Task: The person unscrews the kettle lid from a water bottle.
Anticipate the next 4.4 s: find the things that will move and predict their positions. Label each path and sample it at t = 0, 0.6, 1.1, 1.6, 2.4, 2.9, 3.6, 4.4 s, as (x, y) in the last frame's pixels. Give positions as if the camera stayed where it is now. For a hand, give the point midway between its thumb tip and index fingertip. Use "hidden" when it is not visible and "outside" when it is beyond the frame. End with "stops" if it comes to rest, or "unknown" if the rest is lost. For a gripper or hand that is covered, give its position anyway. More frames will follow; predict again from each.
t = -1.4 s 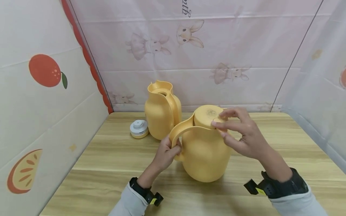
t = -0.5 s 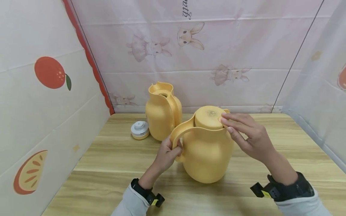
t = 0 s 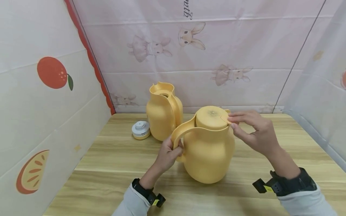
right hand: (229, 123) (226, 112) (219, 106) (203, 103) (189, 112) (188, 119) (197, 133) (230, 125)

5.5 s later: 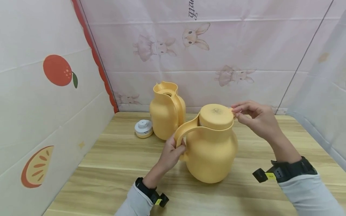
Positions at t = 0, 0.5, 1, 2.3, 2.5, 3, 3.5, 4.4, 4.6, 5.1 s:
yellow and white kettle lid: (216, 116) (216, 116) (216, 116) (213, 118) (213, 119) (213, 119) (213, 118) (218, 111) (225, 107) (241, 104)
right hand: (233, 115) (231, 114) (229, 114) (203, 120) (203, 122) (203, 123) (202, 122) (207, 111) (213, 108) (229, 103)

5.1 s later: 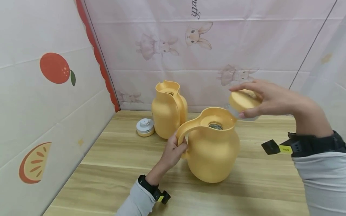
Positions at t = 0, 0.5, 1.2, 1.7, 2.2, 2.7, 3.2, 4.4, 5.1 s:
yellow and white kettle lid: (244, 104) (259, 114) (258, 132) (255, 142) (255, 142) (254, 141) (255, 141) (255, 146) (257, 154)
right hand: (232, 103) (248, 113) (247, 131) (244, 141) (246, 140) (247, 140) (249, 138) (255, 144) (255, 152)

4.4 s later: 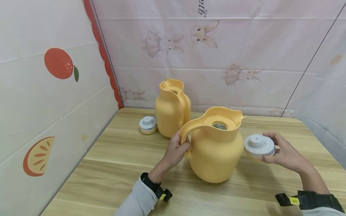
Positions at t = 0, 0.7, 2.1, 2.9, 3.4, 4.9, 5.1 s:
yellow thermos kettle: (216, 149) (216, 149) (216, 149) (218, 145) (220, 140) (227, 124) (228, 122)
yellow and white kettle lid: (259, 148) (260, 155) (254, 167) (252, 162) (253, 158) (252, 146) (252, 145)
left hand: (187, 142) (187, 142) (186, 139) (188, 137) (192, 132) (203, 123) (205, 121)
right hand: (259, 145) (259, 153) (255, 167) (254, 162) (254, 158) (252, 146) (252, 145)

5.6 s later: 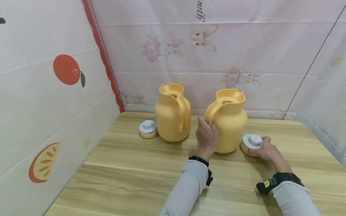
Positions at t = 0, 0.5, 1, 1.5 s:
right hand: (252, 144) (252, 140) (253, 146) (250, 151)

